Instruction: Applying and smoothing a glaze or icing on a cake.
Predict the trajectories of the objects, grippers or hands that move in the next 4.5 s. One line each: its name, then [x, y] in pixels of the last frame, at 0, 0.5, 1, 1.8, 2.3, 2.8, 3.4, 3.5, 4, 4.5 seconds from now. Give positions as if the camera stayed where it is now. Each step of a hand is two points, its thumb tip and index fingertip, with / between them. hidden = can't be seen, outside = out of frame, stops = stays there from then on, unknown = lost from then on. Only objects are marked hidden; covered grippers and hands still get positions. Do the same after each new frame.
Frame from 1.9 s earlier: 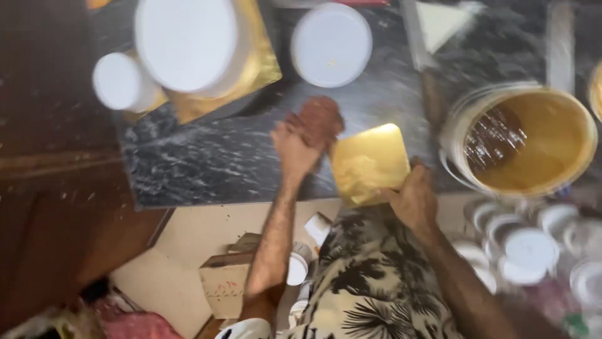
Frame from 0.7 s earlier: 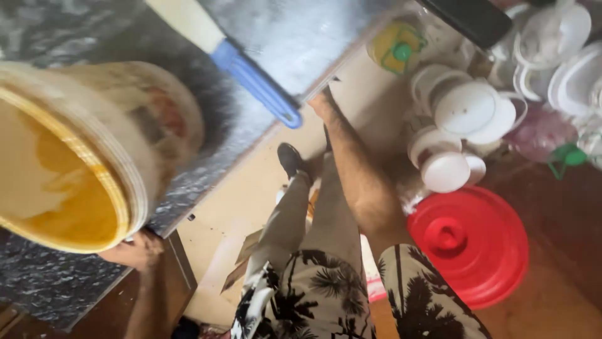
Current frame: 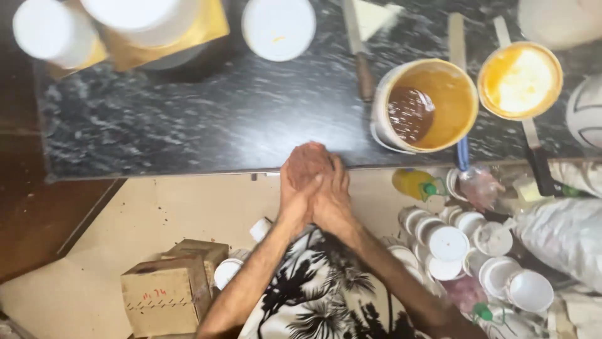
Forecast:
reddish-brown cloth: [309, 165] [229, 136] [229, 121] [271, 102] [280, 110] [274, 106] [284, 142] stops
round white lid: [278, 25] [278, 25] [301, 77] [549, 258] outside hidden hidden hidden hidden hidden
white bucket of caramel glaze: [425, 105] [425, 105] [425, 105] [425, 105] [425, 105] [425, 105] [444, 126] [433, 125] [485, 116] [464, 107]
blue-handled spatula: [462, 143] [462, 143] [462, 143] [462, 143] [462, 143] [462, 143] [496, 151] [531, 132] [588, 152] [508, 129]
left hand: [320, 177]/[304, 152] [238, 141]/[227, 132] [251, 128]/[229, 99] [283, 110]/[270, 94] [286, 109]/[275, 108] [265, 104]/[256, 109] [403, 127]/[384, 113] [398, 122]/[379, 111] [436, 163]/[422, 137] [428, 168]/[418, 155]
right hand: [313, 200]/[310, 167] [285, 168]/[282, 155] [330, 102]/[336, 102] [526, 272]/[534, 275] [593, 254]/outside [478, 204]/[480, 190] [478, 132]/[493, 110] [520, 159]/[519, 142] [550, 162]/[537, 117] [519, 160]/[515, 133]

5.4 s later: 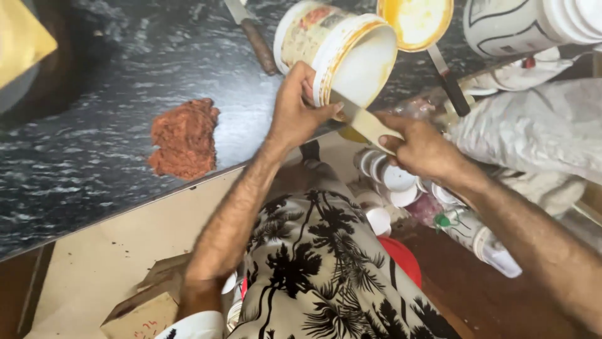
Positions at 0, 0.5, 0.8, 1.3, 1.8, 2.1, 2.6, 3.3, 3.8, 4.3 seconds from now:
white bucket of caramel glaze: [337, 55] [334, 67] [335, 70] [334, 72] [332, 64] [332, 63] [337, 63] [339, 63] [335, 66] [334, 67]
blue-handled spatula: [374, 130] [390, 69] [378, 77] [380, 75] [354, 88] [378, 100] [380, 109] [366, 120] [362, 117] [361, 118]
left hand: [339, 106]/[317, 89] [331, 110]/[310, 89] [327, 111]/[307, 93] [329, 115]/[310, 96] [326, 114]/[308, 92] [332, 113]/[310, 92] [343, 114]/[320, 97] stops
right hand: [388, 124]/[378, 100] [373, 109]/[381, 82] [361, 104]/[358, 76] [371, 111]/[363, 89] [370, 115]/[358, 96] [381, 128]/[368, 103] [394, 129]/[366, 103] [383, 129]/[365, 96] [389, 133]/[365, 101] [386, 128]/[363, 103]

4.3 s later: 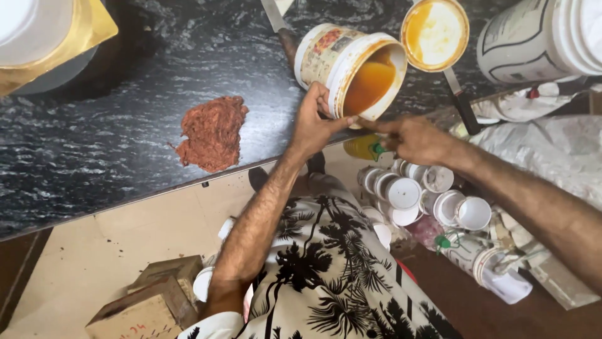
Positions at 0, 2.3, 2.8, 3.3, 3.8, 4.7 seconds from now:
white bucket of caramel glaze: [351, 73] [325, 87] stops
blue-handled spatula: [369, 125] hidden [381, 89] [378, 94] [358, 102] [358, 130]
small white plastic tub: hidden outside outside outside [275, 46] outside
left hand: [353, 119]/[333, 104] outside outside outside [244, 59]/[226, 24] outside

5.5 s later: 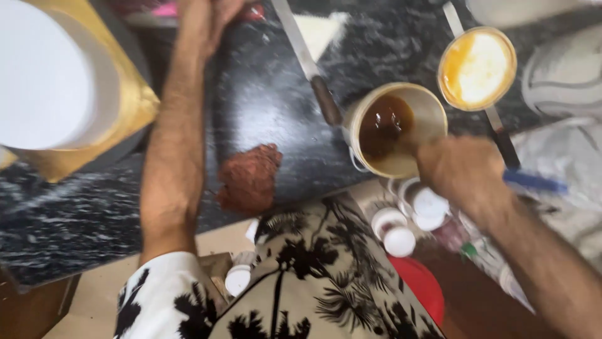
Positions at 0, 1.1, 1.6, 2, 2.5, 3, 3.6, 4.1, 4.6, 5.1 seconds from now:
white bucket of caramel glaze: [397, 130] [396, 80] [391, 87] [385, 85] [382, 82] stops
blue-handled spatula: [423, 158] [426, 94] [437, 90] [440, 105] [435, 103] [435, 104] [432, 107] [433, 99] [438, 97] [419, 108]
left hand: outside [382, 110]/[366, 93] [375, 115]/[359, 99] [383, 122]/[365, 104] [383, 123]/[367, 107] [385, 124]/[369, 107] [385, 126]/[368, 107] stops
right hand: [438, 163]/[410, 147] [416, 117]/[409, 98] [438, 126]/[423, 88] [440, 134]/[431, 103] [436, 127]/[409, 122] [445, 134]/[413, 130] [439, 130]/[432, 102] [439, 131]/[435, 107] [444, 130]/[442, 116] [412, 148]/[397, 133]

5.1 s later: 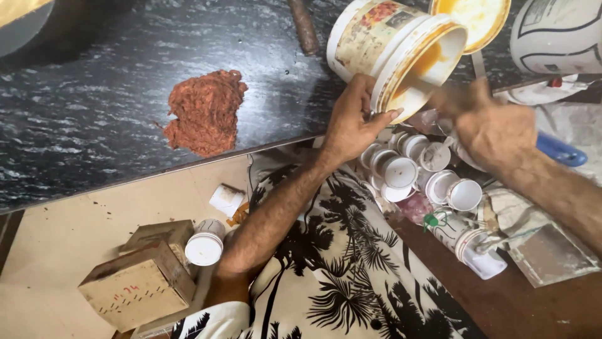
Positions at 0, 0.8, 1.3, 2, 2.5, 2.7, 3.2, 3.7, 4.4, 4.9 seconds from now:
white bucket of caramel glaze: [398, 56] [395, 53] [395, 56] [402, 43] [415, 66] [410, 42] [412, 50] [397, 52] [398, 53] [393, 52]
blue-handled spatula: [442, 96] [432, 103] [417, 119] [439, 129] [448, 73] [467, 23] [426, 99] [455, 49] [471, 45] [411, 112]
left hand: [397, 114]/[379, 89] [394, 111]/[378, 87] [394, 111]/[377, 89] [394, 92]/[377, 70] [383, 80]/[361, 61] [399, 92]/[388, 48] [390, 83]/[373, 56] [383, 93]/[367, 67] [390, 105]/[376, 78] [384, 101]/[370, 72]
right hand: [423, 141]/[411, 123] [416, 139]/[391, 115] [452, 131]/[429, 107] [448, 116]/[439, 94] [466, 113]/[449, 83] [479, 99]/[471, 68] [487, 100]/[471, 53] [445, 120]/[453, 67] [479, 59]/[476, 17] [427, 125]/[411, 101]

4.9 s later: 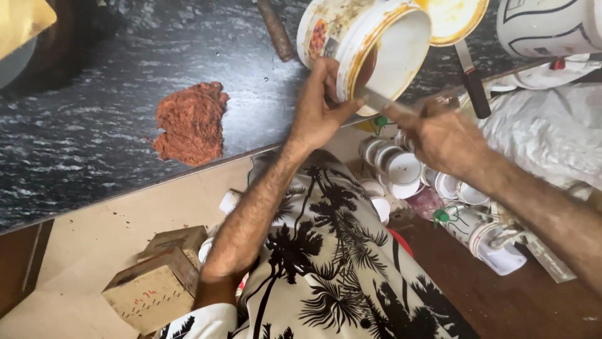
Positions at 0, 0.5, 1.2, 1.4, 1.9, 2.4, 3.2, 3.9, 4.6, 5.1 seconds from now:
white bucket of caramel glaze: [365, 53] [368, 52] [364, 55] [362, 49] [370, 57] [347, 49] [170, 216] [146, 242] [149, 228] [124, 234]
blue-handled spatula: [393, 109] [387, 110] [460, 19] [402, 87] [410, 98] [388, 99] [214, 185] [183, 215] [176, 245] [130, 261]
left hand: [363, 100]/[345, 74] [369, 103]/[351, 78] [368, 97]/[348, 69] [366, 90]/[344, 70] [324, 64]/[285, 47] [340, 96]/[323, 78] [192, 231]/[175, 232] [167, 252]/[155, 255] [181, 249]/[163, 255] [147, 263]/[126, 255]
right hand: [410, 120]/[392, 98] [411, 120]/[391, 92] [459, 82]/[442, 50] [451, 101]/[438, 71] [407, 129]/[384, 92] [430, 110]/[414, 77] [210, 167]/[204, 168] [178, 202]/[162, 191] [193, 231]/[167, 235] [151, 249]/[127, 250]

